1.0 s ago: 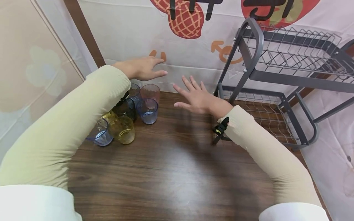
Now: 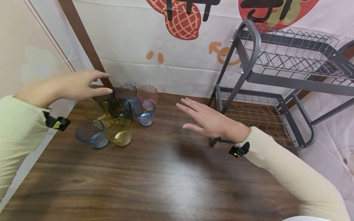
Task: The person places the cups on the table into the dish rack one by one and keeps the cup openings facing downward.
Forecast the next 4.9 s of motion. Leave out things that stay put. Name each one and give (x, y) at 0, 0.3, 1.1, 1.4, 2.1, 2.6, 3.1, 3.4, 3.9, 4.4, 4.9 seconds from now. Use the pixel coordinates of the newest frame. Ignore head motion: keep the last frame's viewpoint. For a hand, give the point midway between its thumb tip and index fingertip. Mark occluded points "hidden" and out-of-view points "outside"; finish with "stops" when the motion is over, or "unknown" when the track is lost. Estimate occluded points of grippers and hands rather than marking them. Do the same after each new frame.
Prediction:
translucent blue cup: (93, 134) (93, 134) (93, 134) (93, 134) (93, 134) (87, 135) (82, 132) (81, 128) (95, 119) (113, 120) (130, 126)
left hand: (105, 82) (83, 88) (80, 125) (83, 128) (82, 131) (77, 131) (71, 124) (70, 119) (80, 109) (91, 114) (108, 123)
right hand: (174, 115) (174, 119) (174, 129) (170, 133) (154, 135) (152, 133) (150, 130) (150, 126) (145, 120) (139, 116) (134, 114)

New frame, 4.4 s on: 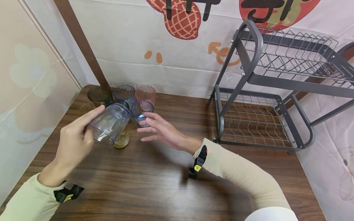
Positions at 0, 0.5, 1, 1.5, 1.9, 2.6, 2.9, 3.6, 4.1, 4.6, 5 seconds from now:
translucent blue cup: (111, 123) (128, 129) (135, 132) (137, 133) (140, 132) (146, 135) (149, 135) (157, 134) (164, 133) (172, 133) (178, 131)
left hand: (87, 116) (105, 125) (113, 128) (116, 129) (122, 131) (130, 139) (133, 140) (131, 138) (122, 129) (109, 124) (101, 125)
right hand: (138, 117) (132, 115) (130, 122) (131, 124) (132, 125) (138, 128) (141, 130) (150, 130) (157, 132) (165, 133) (171, 131)

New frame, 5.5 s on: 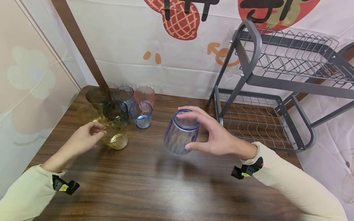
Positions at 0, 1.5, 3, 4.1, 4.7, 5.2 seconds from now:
translucent blue cup: (181, 132) (219, 126) (256, 106) (247, 95) (234, 91) (230, 90)
right hand: (175, 132) (214, 126) (253, 102) (238, 93) (228, 88) (223, 87)

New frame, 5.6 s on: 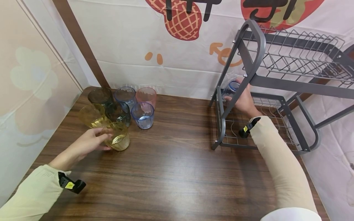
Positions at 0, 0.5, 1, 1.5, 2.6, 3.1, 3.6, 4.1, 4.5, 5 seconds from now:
right hand: (223, 88) (220, 87) (220, 88) (220, 87) (227, 86) (231, 85) (234, 91) (235, 97) (237, 102) (237, 111)

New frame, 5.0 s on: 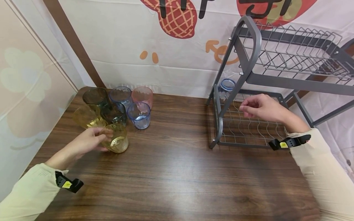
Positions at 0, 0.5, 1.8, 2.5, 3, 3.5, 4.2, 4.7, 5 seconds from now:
translucent yellow cup: (115, 138) (116, 139) (126, 137) (129, 138) (133, 137) (138, 134) (143, 131) (147, 129) (150, 131)
left hand: (103, 134) (105, 134) (117, 130) (120, 128) (124, 127) (128, 123) (130, 119) (130, 119) (131, 124)
right hand: (234, 110) (232, 117) (224, 127) (216, 132) (211, 135) (202, 133) (194, 130) (191, 128) (189, 125)

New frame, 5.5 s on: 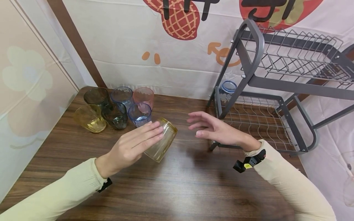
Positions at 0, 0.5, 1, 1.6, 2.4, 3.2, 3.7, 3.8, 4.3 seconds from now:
translucent yellow cup: (160, 141) (166, 141) (167, 141) (171, 137) (174, 138) (177, 137) (178, 134) (178, 134) (181, 134)
left hand: (149, 137) (156, 140) (158, 139) (160, 136) (160, 139) (161, 143) (162, 149) (160, 149) (153, 143)
right hand: (184, 124) (175, 124) (165, 132) (163, 129) (166, 135) (168, 134) (169, 132) (170, 131) (174, 132)

